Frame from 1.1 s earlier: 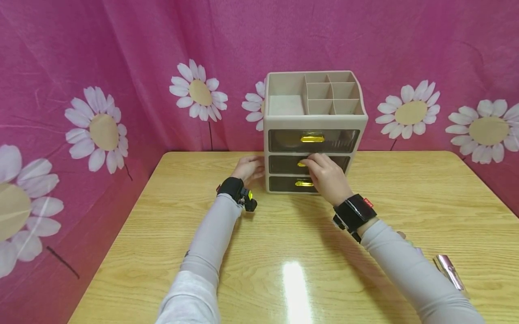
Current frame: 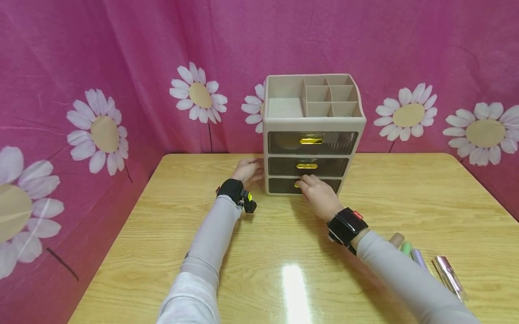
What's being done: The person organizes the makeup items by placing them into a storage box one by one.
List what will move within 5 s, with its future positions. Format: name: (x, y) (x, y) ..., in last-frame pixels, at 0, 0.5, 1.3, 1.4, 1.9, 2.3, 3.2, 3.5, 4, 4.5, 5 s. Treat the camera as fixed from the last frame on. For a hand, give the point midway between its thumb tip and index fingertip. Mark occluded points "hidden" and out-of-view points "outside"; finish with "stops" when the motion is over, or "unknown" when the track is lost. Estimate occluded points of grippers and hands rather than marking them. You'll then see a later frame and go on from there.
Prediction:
translucent drawer with gold handle: (302, 185) (303, 185) (303, 189) (304, 192) (306, 202) (308, 208) stops
beige makeup tube: (395, 241) (395, 241) (395, 241) (395, 241) (395, 241) (395, 241) (395, 241) (395, 241) (395, 241) (389, 251) (394, 256)
right hand: (301, 186) (301, 183) (302, 188) (303, 191) (305, 207) (306, 215) (305, 221) (310, 226) (363, 213) (376, 235) (379, 248)

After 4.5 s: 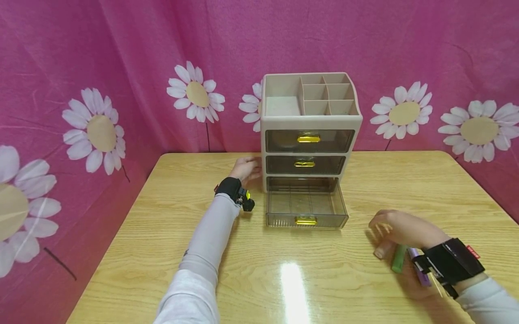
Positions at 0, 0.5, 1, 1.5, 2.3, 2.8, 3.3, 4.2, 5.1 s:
beige makeup tube: (385, 247) (390, 251) (395, 254) (388, 250) (380, 243) (372, 236) (370, 233) (338, 179) (285, 201)
right hand: (373, 232) (376, 244) (382, 248) (387, 247) (373, 243) (372, 234) (367, 233) (338, 183) (287, 198)

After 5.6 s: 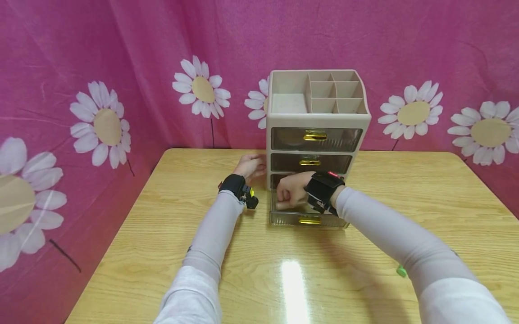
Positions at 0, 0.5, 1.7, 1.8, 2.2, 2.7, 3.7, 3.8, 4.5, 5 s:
beige makeup tube: (288, 204) (285, 208) (288, 215) stops
green makeup tube: (401, 271) (401, 271) (401, 271) (401, 271) (401, 271) (401, 271) (404, 260) (404, 259) (394, 248) (360, 206)
right hand: (290, 202) (290, 203) (288, 192) (292, 189) (328, 192) (387, 218) (400, 256) (399, 256) (389, 246) (357, 208)

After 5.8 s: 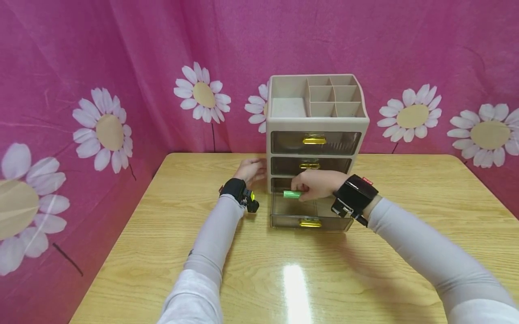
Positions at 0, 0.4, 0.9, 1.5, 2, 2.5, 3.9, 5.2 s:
green makeup tube: (296, 194) (290, 201) (289, 207) (288, 209) stops
right hand: (302, 197) (294, 200) (292, 206) (292, 207) (293, 202) (312, 196) (421, 246) (414, 252)

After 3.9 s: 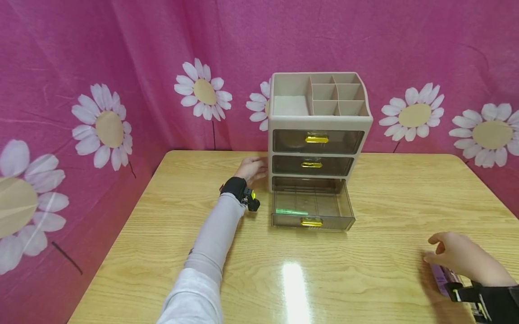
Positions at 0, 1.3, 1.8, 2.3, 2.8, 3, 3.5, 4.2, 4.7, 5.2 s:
purple makeup tube: (439, 276) (431, 269) (395, 208) (320, 182) (297, 195) (294, 198) (291, 204) stops
right hand: (423, 246) (415, 252) (380, 200) (318, 181) (293, 193) (289, 196) (288, 201) (287, 202) (292, 193) (338, 194)

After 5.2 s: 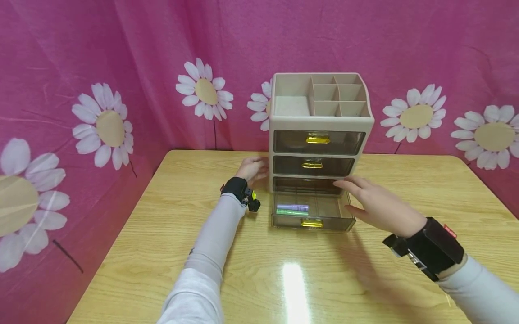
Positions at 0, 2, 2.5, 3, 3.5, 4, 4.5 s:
metallic rose-gold lipstick: hidden (446, 256) (391, 193) (328, 178) (294, 186) (289, 192) (288, 197)
right hand: (338, 195) (436, 248) (383, 192) (327, 176) (293, 184) (288, 191) (288, 195)

